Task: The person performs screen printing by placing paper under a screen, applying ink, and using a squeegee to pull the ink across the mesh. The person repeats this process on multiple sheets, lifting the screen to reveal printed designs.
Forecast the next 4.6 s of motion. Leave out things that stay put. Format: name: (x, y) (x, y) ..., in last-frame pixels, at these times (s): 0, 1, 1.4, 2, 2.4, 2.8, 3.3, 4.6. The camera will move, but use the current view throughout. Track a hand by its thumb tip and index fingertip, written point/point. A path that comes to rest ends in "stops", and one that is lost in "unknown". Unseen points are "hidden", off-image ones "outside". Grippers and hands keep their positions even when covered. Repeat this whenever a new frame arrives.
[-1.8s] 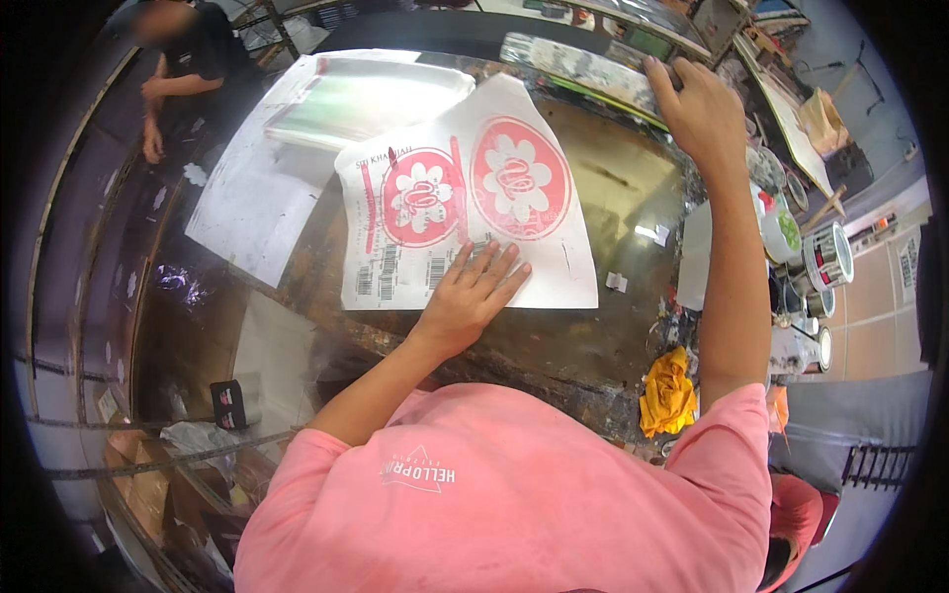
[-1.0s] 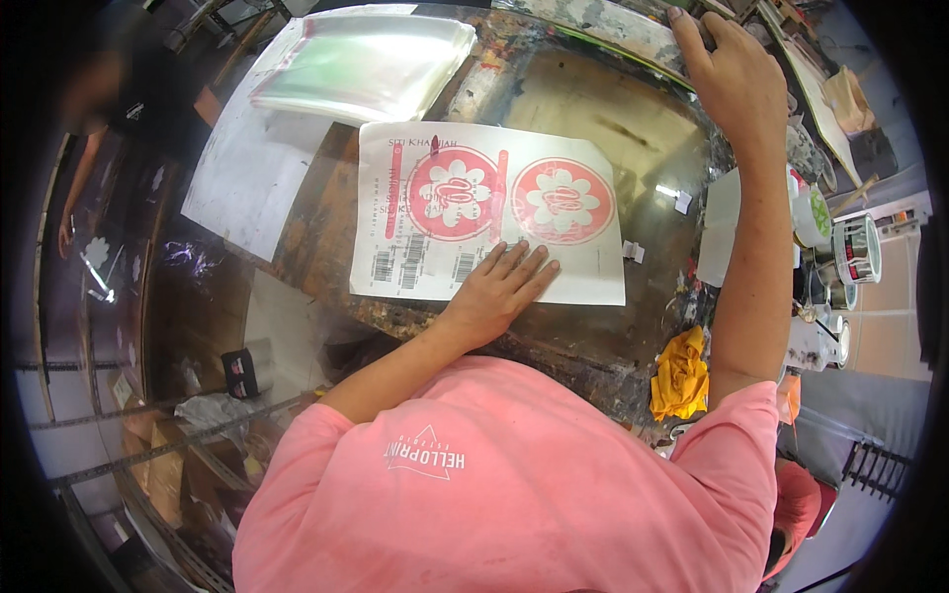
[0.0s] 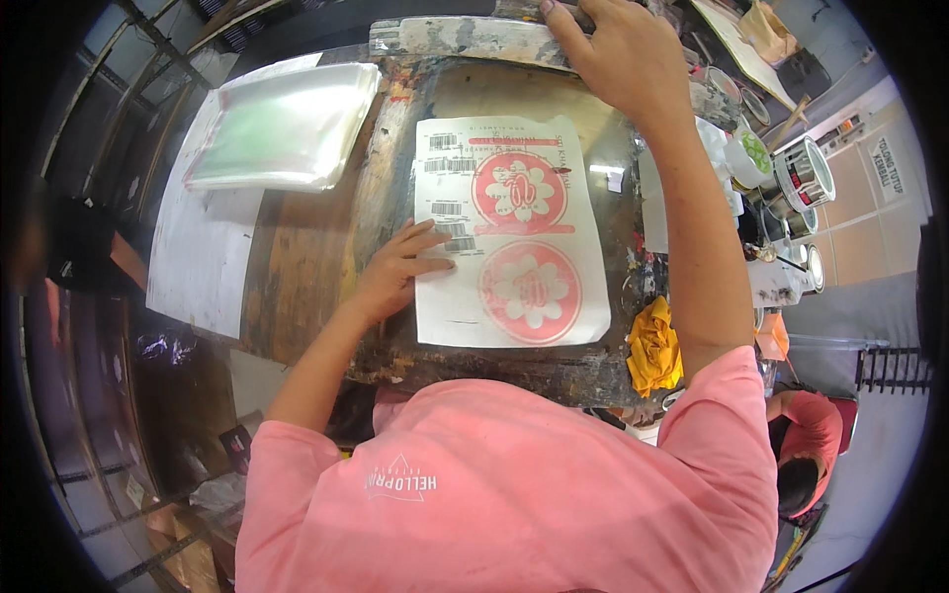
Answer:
white paper with red flower prints: (512, 233) (506, 288) stops
screen printing frame with green mesh: (504, 42) (522, 66) (524, 136) (520, 147) (521, 150) (526, 150) (524, 156) (530, 88)
wooden squeegee: (526, 9) (538, 33) (532, 176) (523, 82) (519, 154) (525, 183) (514, 212) (542, 53)
left hand: (422, 274)/(451, 266) (397, 188)/(382, 137) (458, 229)/(412, 173) (456, 262)/(411, 192) (457, 259)/(410, 192) (456, 251)/(412, 189) (447, 266)/(419, 206) (435, 243)/(386, 218)
right hand: (555, 10)/(592, 29) (551, 43)/(587, 45) (543, 186)/(549, 165) (524, 89)/(524, 75) (515, 169)/(527, 153) (520, 201)/(537, 191) (516, 227)/(518, 201) (530, 56)/(571, 48)

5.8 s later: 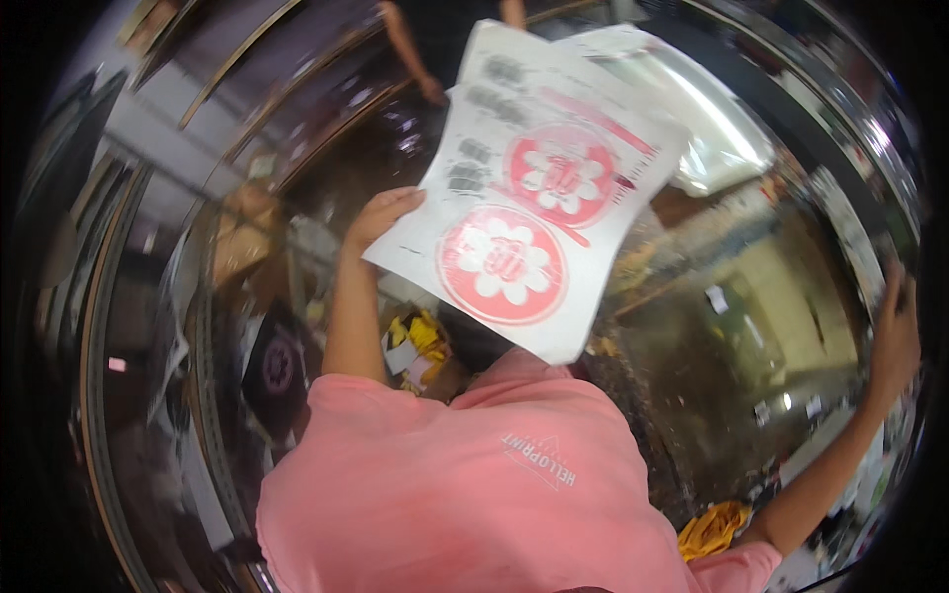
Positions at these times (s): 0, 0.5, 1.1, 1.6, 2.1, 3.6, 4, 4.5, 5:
white paper with red flower prints: (526, 200) (309, 348) hidden hidden hidden hidden hidden hidden hidden
screen printing frame with green mesh: (857, 267) (851, 251) (843, 234) (843, 223) (851, 237) (862, 257) (858, 253) (797, 310) (788, 307)
wooden squeegee: hidden hidden (886, 251) (882, 243) (884, 242) hidden hidden (763, 346) (829, 260)
clear plastic sheet: hidden hidden hidden hidden (675, 110) (777, 317) (782, 311) hidden hidden
left hand: (422, 195)/(435, 198) (282, 385)/(286, 382) (288, 425)/(277, 439) (591, 182)/(594, 162) (663, 150)/(663, 132) (729, 433)/(774, 377) (767, 303)/(772, 266) (708, 309)/(713, 256) (689, 326)/(707, 251)

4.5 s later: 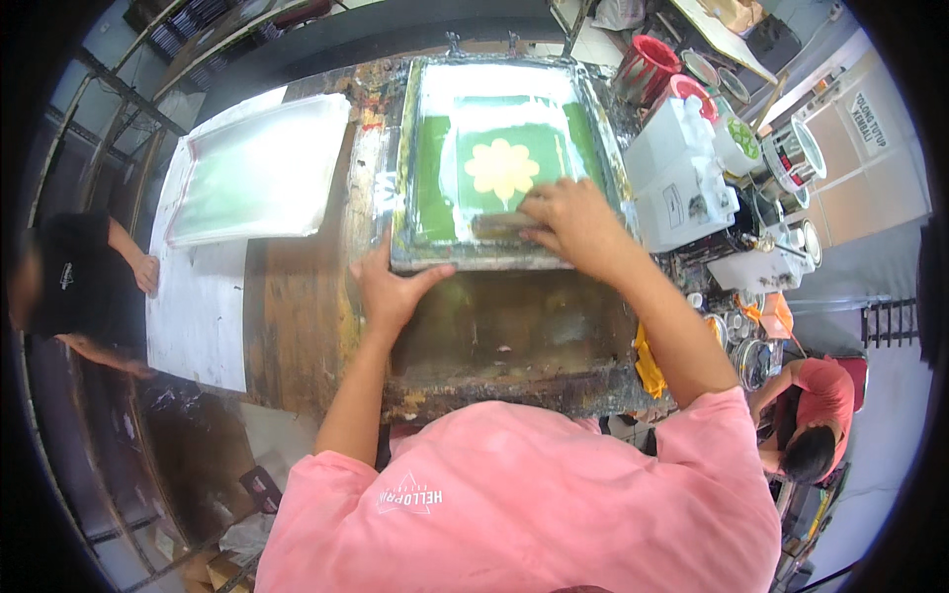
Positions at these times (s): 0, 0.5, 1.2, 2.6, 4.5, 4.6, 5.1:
screen printing frame with green mesh: (512, 163) (504, 166) (509, 167) (507, 168) (505, 72) (490, 67) (456, 65)
wooden squeegee: (522, 224) (493, 86) (514, 235) (496, 113) (498, 23) stops
clear plastic sheet: hidden hidden hidden hidden (437, 161) (342, 165) (231, 220)
left hand: (450, 268)/(403, 228) (457, 291)/(395, 231) (453, 282)/(397, 233) (451, 288)/(388, 234) (299, 169)/(302, 173) (211, 205)/(219, 209) (141, 284)/(127, 297)
right hand: (528, 222)/(525, 199) (498, 94)/(494, 82) (504, 246)/(515, 227) (486, 123)/(502, 113) (493, 14)/(541, 22) (497, 20)/(548, 27) (503, 25)/(543, 11)

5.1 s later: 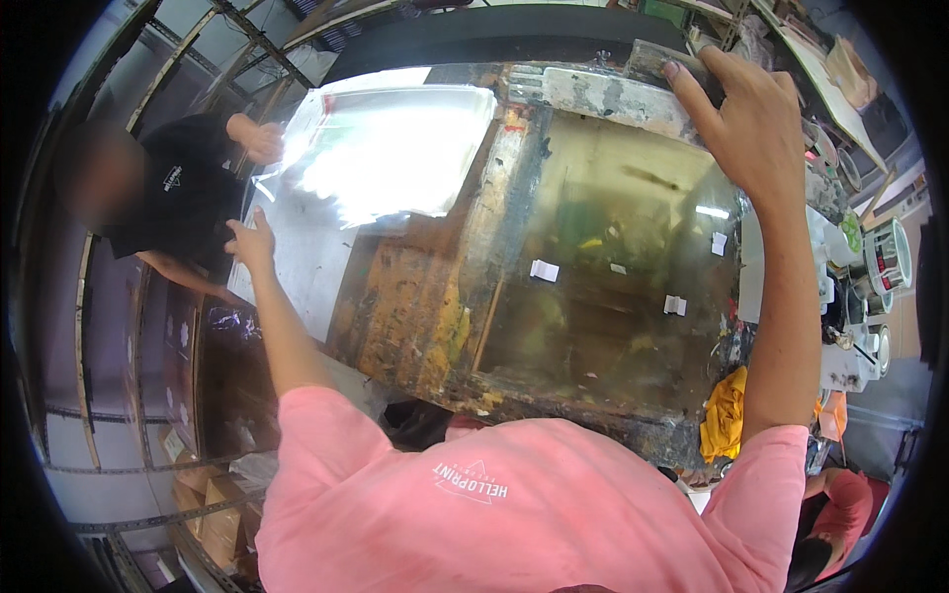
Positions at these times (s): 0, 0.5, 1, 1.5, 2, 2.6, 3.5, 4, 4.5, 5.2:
screen printing frame with green mesh: (623, 98) (631, 94) (646, 96) (663, 102) (659, 103) (623, 109) (636, 209) (638, 205) (645, 205) (660, 134)
wooden squeegee: (670, 68) (670, 61) (670, 59) hidden hidden hidden (630, 261) (630, 127) (632, 260) (659, 84)
clear plastic sheet: (356, 178) (233, 292) (233, 292) (233, 292) hidden hidden hidden hidden hidden hidden
clear plastic sheet: hidden (392, 144) (447, 146) (621, 212) (640, 222) stops
left hand: (248, 211)/(228, 218) (404, 191)/(401, 173) (461, 159)/(457, 162) (661, 333)/(660, 249) (664, 345)/(673, 267) (649, 266)/(629, 215) (553, 309)/(522, 250) (559, 305)/(518, 234) (558, 294)/(517, 231) (522, 248)/(491, 226)
right hand: (673, 73)/(706, 66) (671, 68)/(704, 53) (672, 61)/(711, 80) (675, 53)/(716, 77) (684, 45)/(730, 94) (684, 56)/(727, 69) (611, 271)/(624, 253) (622, 135)/(635, 131) (616, 254)/(637, 240) (666, 86)/(703, 97)

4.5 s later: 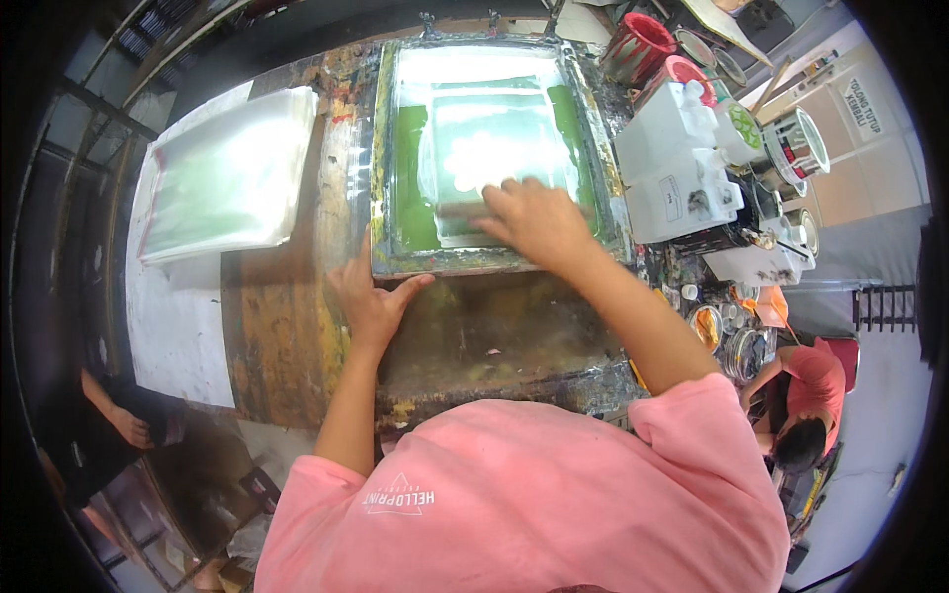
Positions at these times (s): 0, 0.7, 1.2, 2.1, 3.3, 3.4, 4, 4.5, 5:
screen printing frame with green mesh: (497, 156) (478, 78) (469, 39) (416, 48) (439, 37) (440, 33) (463, 40) (402, 53) (471, 138)
wooden squeegee: (497, 219) (465, 19) (468, 9) outside outside hidden hidden hidden (494, 142)
clear plastic sheet: (478, 182) (478, 182) (498, 167) (204, 244) (175, 542) (175, 542) hidden hidden hidden
clear plastic sheet: hidden hidden hidden hidden (285, 174) (364, 177) (481, 177) (478, 185) (468, 237)
left hand: (430, 280)/(366, 229) (379, 243)/(341, 231) (397, 161)/(393, 181) (135, 310)/(139, 319) (373, 198)/(365, 185) (456, 226)/(435, 193) (569, 289)/(545, 208) (568, 287)/(541, 208) (418, 215)/(366, 163)
right hand: (477, 219)/(496, 196) (472, 18)/(528, 19) outside (477, 2)/outside outside outside outside outside/(525, 1) (481, 161)/(509, 124)

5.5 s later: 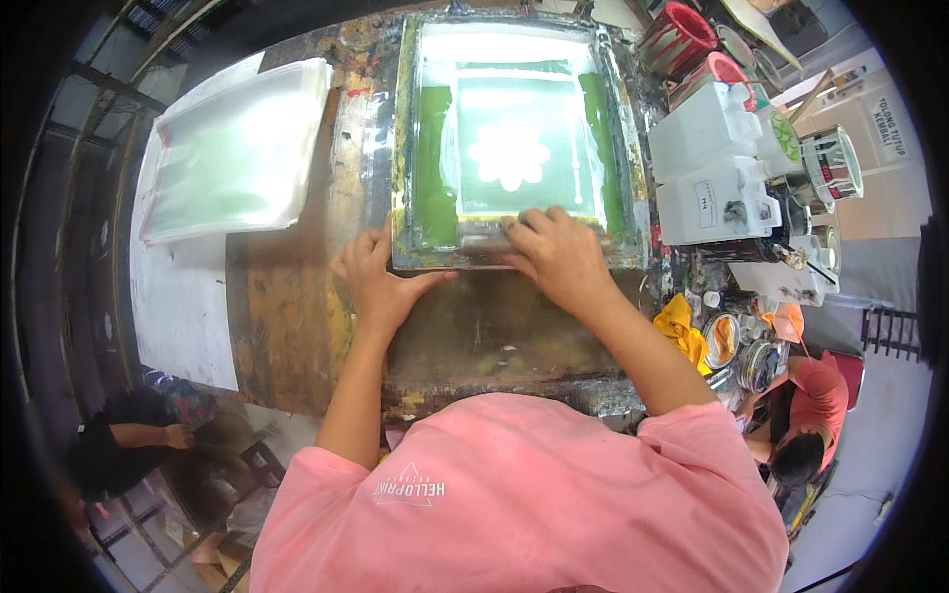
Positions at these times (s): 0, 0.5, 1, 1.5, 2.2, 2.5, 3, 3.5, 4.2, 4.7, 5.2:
screen printing frame with green mesh: (519, 144) (516, 140) (521, 139) (551, 96) (528, 7) (493, 22) (443, 22) (465, 21) (507, 15) (503, 18) (455, 20)
wooden squeegee: (522, 236) (493, 70) (521, 180) (537, 54) outside outside outside outside hidden hidden hidden
clear plastic sheet: (493, 228) (493, 228) (493, 228) (493, 228) (525, 154) (392, 125) (222, 193) (155, 322) (155, 322) (155, 322) hidden
clear plastic sheet: hidden hidden hidden hidden hidden hidden hidden (228, 160) (329, 156) (510, 163) (518, 167)
left hand: (450, 277)/(397, 226) (450, 277)/(389, 214) (451, 269)/(383, 209) (416, 159)/(346, 124) (412, 129)/(405, 143) (230, 162)/(234, 162) (145, 279)/(151, 283) (251, 201)/(234, 168) (426, 186)/(415, 165) (603, 281)/(583, 190) (603, 280)/(588, 192)
right hand: (505, 249)/(513, 223) (485, 78)/(503, 67) (501, 189)/(520, 165) (518, 59)/(571, 42) outside outside outside outside outside outside outside

